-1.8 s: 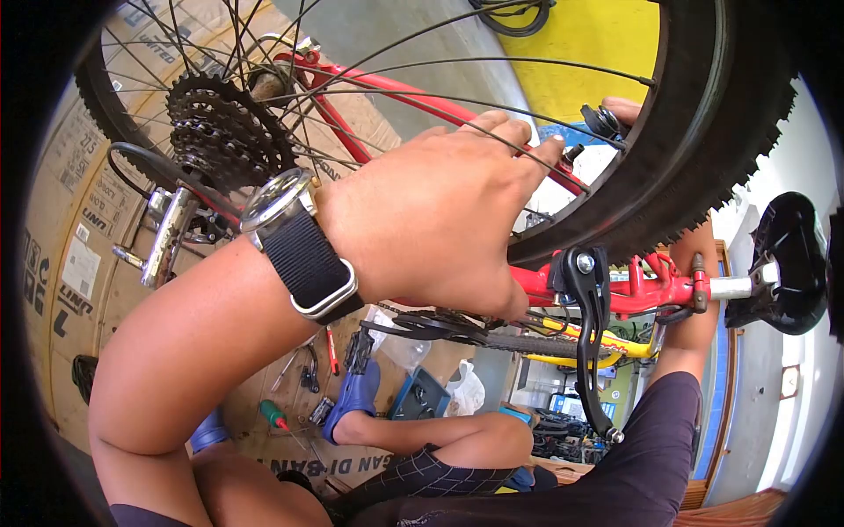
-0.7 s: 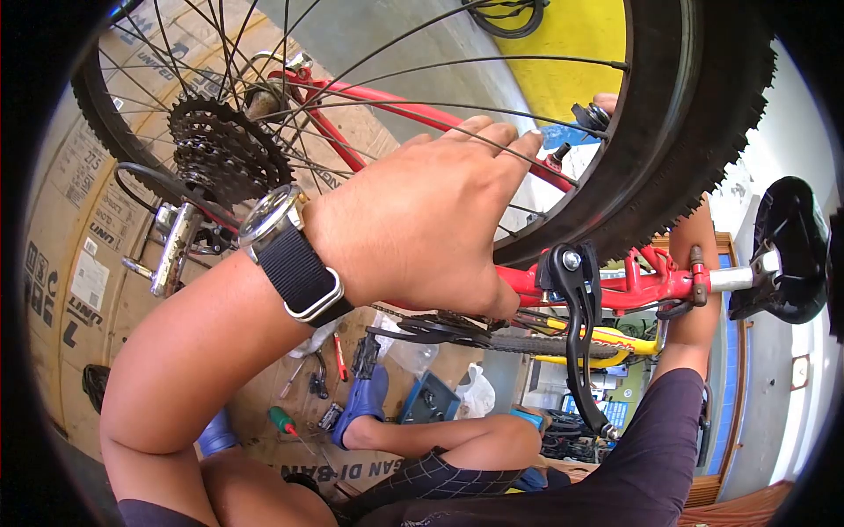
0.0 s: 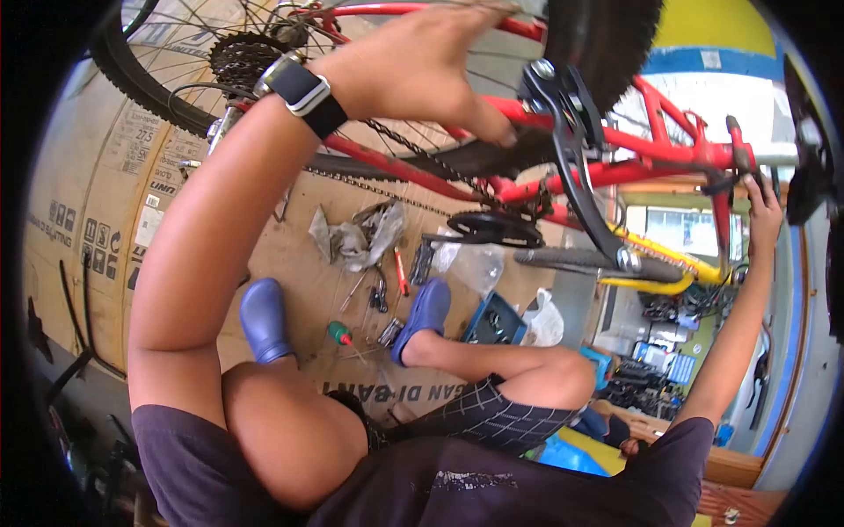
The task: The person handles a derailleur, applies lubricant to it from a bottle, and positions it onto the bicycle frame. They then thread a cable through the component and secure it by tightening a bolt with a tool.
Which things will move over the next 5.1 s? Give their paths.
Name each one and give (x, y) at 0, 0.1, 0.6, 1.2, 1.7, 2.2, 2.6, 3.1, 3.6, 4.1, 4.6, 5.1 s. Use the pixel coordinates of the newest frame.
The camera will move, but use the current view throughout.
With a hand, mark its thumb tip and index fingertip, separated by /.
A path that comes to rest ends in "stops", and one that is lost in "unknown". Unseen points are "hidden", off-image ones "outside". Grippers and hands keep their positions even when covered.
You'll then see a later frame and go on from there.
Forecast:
black V-brake arm: (755, 191) (765, 215) (589, 347) (487, 325) (447, 338) stops
black tray of wrenches: hidden hidden hidden (491, 395) (491, 395) (491, 396) (463, 393) (454, 390) stops
left hand: (496, 115)/(497, 5) (507, 134)/(525, 11) (477, 102)/(484, 41) (341, 15)/(331, 12) (387, 31)/outside (300, 135)/(317, 46) (361, 135)/(340, 74) (313, 205)/(301, 198) (309, 239)/(291, 224) (314, 234)/(291, 237) (305, 253)/(287, 248) (310, 247)/(286, 231)
right hand: (749, 180)/(752, 175) (753, 225)/(757, 219) (588, 370)/(595, 343) (498, 338)/(500, 334) (465, 356)/(475, 350) (468, 393)/(474, 389) (436, 414)/(436, 410) (472, 455)/(469, 462) (459, 463)/(460, 464) (456, 456)/(470, 466) (461, 460)/(469, 466) (460, 469)/(461, 469)

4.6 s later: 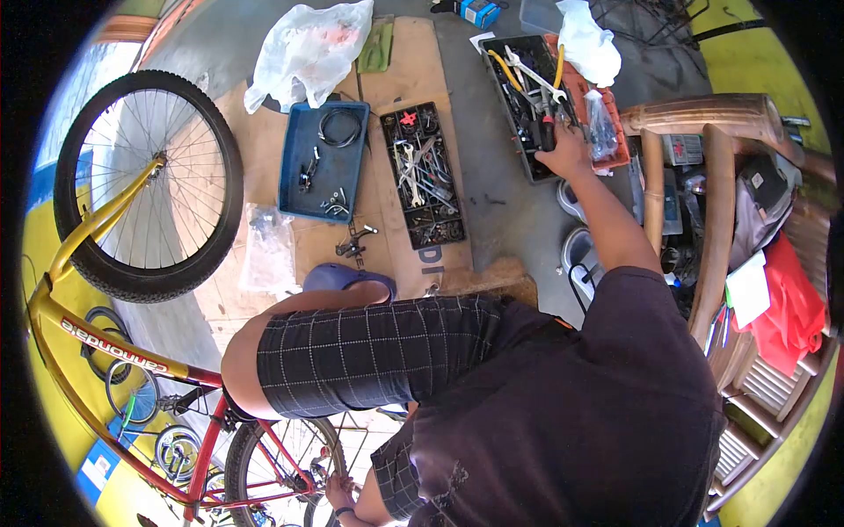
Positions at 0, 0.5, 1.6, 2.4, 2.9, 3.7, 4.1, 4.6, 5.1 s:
red-handled pliers: (547, 121) (561, 120) (564, 116) (549, 118) hidden hidden hidden hidden hidden
left hand: (332, 474)/(336, 472) (330, 471)/(333, 468) (333, 472)/(337, 471) (323, 473)/(328, 476) outside (277, 525)/(255, 511) (267, 524)/(256, 510) (259, 520)/(256, 507) (265, 522)/(254, 503)
right hand: (538, 154)/(558, 123) (560, 148)/(565, 134) (564, 142)/(570, 133) (543, 152)/(555, 125) (350, 175)/(347, 144) (275, 486)/(271, 483) (264, 487)/(255, 484) (266, 488)/(250, 485) outside/(225, 515)

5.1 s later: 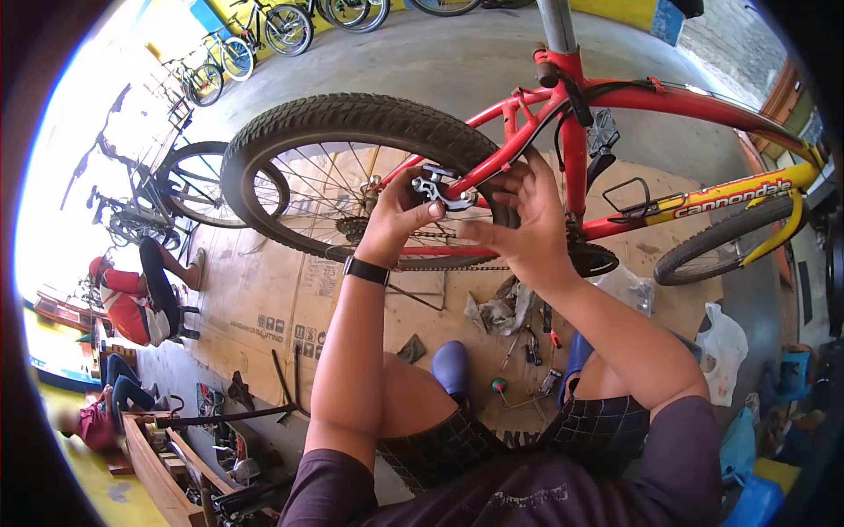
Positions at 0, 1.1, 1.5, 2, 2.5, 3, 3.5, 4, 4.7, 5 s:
black V-brake arm: (442, 192) (447, 172) (441, 174) (443, 169) (442, 171) (445, 173) (445, 172) (449, 168) (445, 189) (447, 197)
left hand: (439, 208)/(433, 171) (427, 160)/(439, 163) (393, 152)/(419, 164) (389, 162)/(407, 164) (401, 160)/(415, 162) (395, 162)/(413, 168) (404, 160)/(421, 164) (425, 157)/(425, 172) (414, 173)/(422, 174) (418, 172)/(427, 172)
right hand: (458, 234)/(512, 139) (473, 155)/(502, 123) (473, 154)/(499, 125) (475, 140)/(497, 129) (474, 146)/(500, 133) (475, 154)/(498, 128) (475, 153)/(500, 129) (473, 143)/(499, 135) (466, 205)/(500, 121) (481, 203)/(504, 123)

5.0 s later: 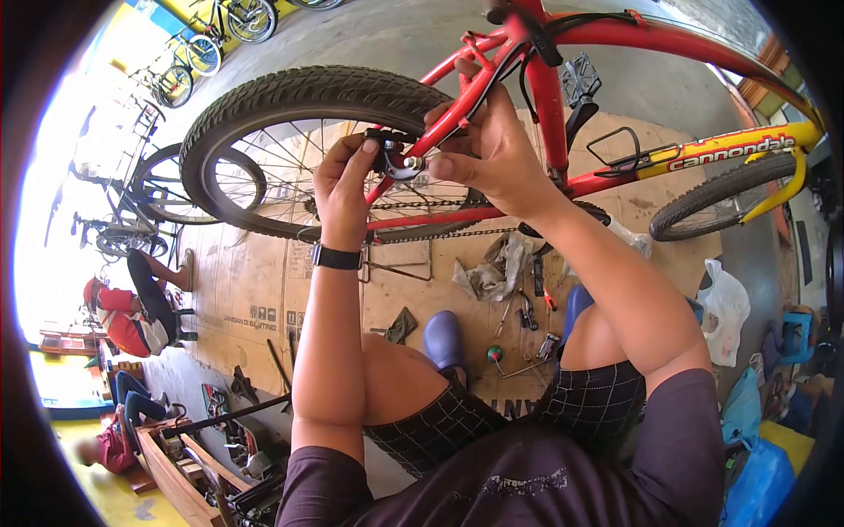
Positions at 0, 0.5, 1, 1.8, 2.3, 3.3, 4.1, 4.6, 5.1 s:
black V-brake arm: (400, 163) (391, 161) (396, 159) (395, 162) (397, 152) (386, 174) (387, 174) (396, 164) (394, 144)
left hand: (368, 141)/(379, 139) (386, 179)/(376, 177) (388, 170)/(380, 171) (351, 157)/(362, 135) (362, 140)/(379, 137) (378, 184)/(379, 135) (385, 182)/(381, 140) (393, 176)/(382, 132) (395, 162)/(386, 134)
right hand: (430, 166)/(457, 74) (435, 155)/(425, 140) (405, 134)/(366, 141) (455, 174)/(516, 96) (416, 168)/(492, 57) (412, 216)/(502, 71) (401, 211)/(455, 85) (416, 173)/(460, 72) (427, 116)/(460, 64)

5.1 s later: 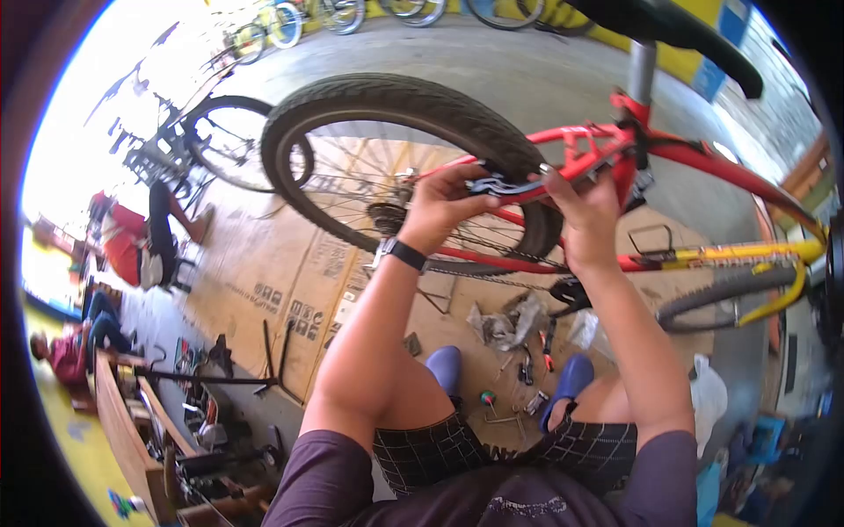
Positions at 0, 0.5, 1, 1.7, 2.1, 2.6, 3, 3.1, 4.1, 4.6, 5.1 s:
black V-brake arm: (501, 186) (507, 179) (504, 175) (503, 173) (505, 172) (504, 172) (504, 172) (504, 172) (493, 202) (465, 205) (459, 202)
left hand: (493, 201)/(489, 174) (500, 196)/(491, 171) (499, 193)/(487, 171) (450, 181)/(476, 161) (499, 191)/(484, 163) (496, 191)/(483, 165) (492, 191)/(484, 163) (476, 191)/(479, 163) (442, 172)/(466, 166) (421, 184)/(435, 171) (426, 175)/(434, 156)
right hand: (547, 178)/(573, 143) (549, 159)/(572, 145) (552, 144)/(567, 150) (548, 141)/(567, 154) (549, 140)/(569, 154) (546, 136)/(566, 155) (547, 139)/(567, 158) (546, 140)/(566, 157) (529, 294)/(536, 234) (575, 362)/(566, 346) (613, 337)/(595, 308)

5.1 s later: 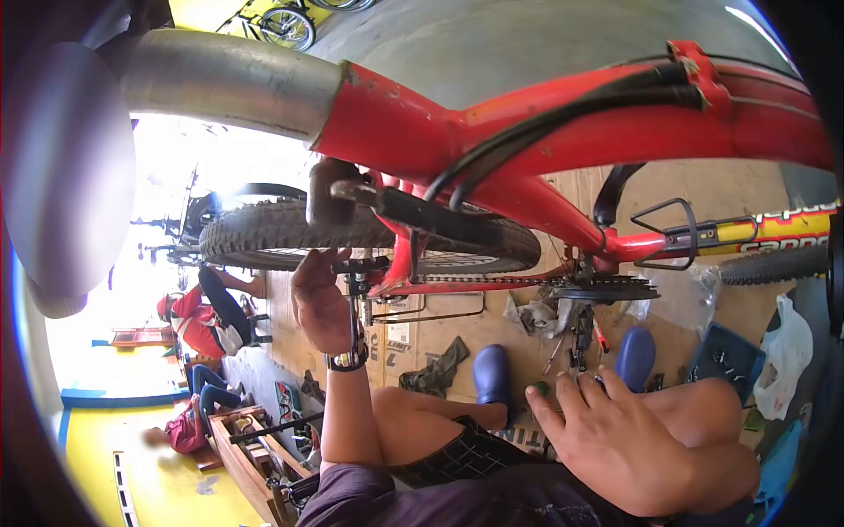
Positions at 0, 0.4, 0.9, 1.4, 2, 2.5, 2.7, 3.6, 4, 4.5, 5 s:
black V-brake arm: (356, 290) (357, 309) (344, 332) (341, 308) (345, 295) (347, 291) (352, 294) stops
left hand: (297, 299)/(313, 252) (298, 288)/(313, 262) (323, 270)/(319, 258) (317, 268)/(316, 253) (338, 281)/(338, 246) (334, 278)/(339, 268) (328, 276)/(338, 271) (335, 278)/(336, 278) (331, 276)/(335, 267) (337, 290)/(333, 260) (345, 302)/(339, 269)
right hand: (564, 433)/(543, 391) (572, 423)/(549, 363) (624, 383)/(592, 345) (633, 392)/(600, 354) (627, 409)/(599, 367) (608, 449)/(594, 384) (610, 448)/(593, 385) (606, 446)/(589, 385) (607, 444)/(588, 388) (605, 451)/(589, 398) (596, 475)/(585, 416)

